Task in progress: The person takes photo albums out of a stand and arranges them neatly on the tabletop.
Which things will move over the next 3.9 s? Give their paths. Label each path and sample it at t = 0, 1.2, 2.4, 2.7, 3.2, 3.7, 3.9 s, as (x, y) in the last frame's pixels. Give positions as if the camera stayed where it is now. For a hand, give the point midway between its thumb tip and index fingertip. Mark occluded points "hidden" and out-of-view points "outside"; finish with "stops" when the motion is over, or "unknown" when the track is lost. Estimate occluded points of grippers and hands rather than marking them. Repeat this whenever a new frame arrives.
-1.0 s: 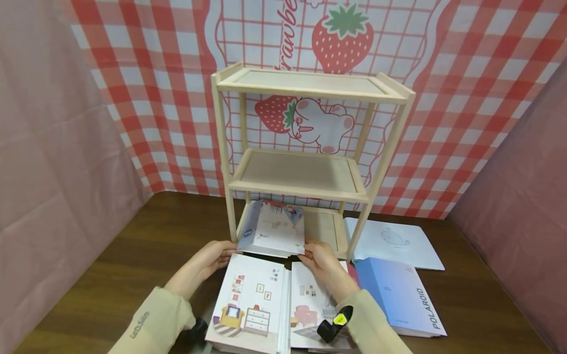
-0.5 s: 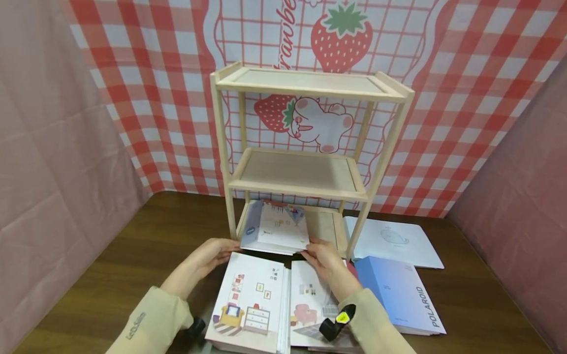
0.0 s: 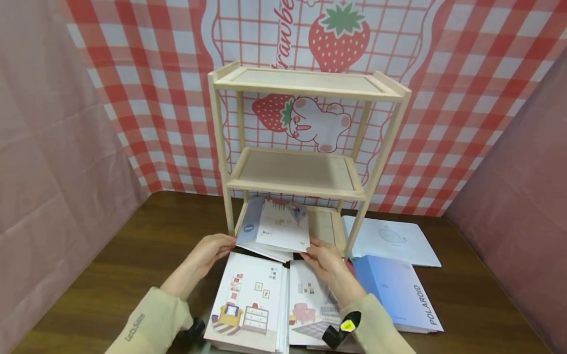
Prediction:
white illustrated photo album with blue spine: (275, 228) (264, 247) (260, 264) (257, 267) (250, 274) (237, 274) (232, 273)
left hand: (242, 239) (237, 246) (241, 261) (239, 263) (232, 269) (220, 269) (215, 267)
right hand: (312, 243) (303, 270) (299, 292) (297, 291) (294, 289) (279, 290) (274, 287)

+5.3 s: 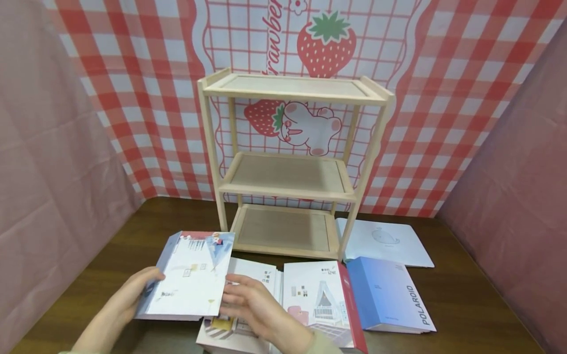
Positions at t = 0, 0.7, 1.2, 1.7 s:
white illustrated photo album with blue spine: (189, 274) (175, 277) (170, 282) (168, 283)
left hand: (174, 274) (161, 276) (154, 271) (152, 274)
right hand: (231, 280) (218, 288) (209, 291) (207, 292)

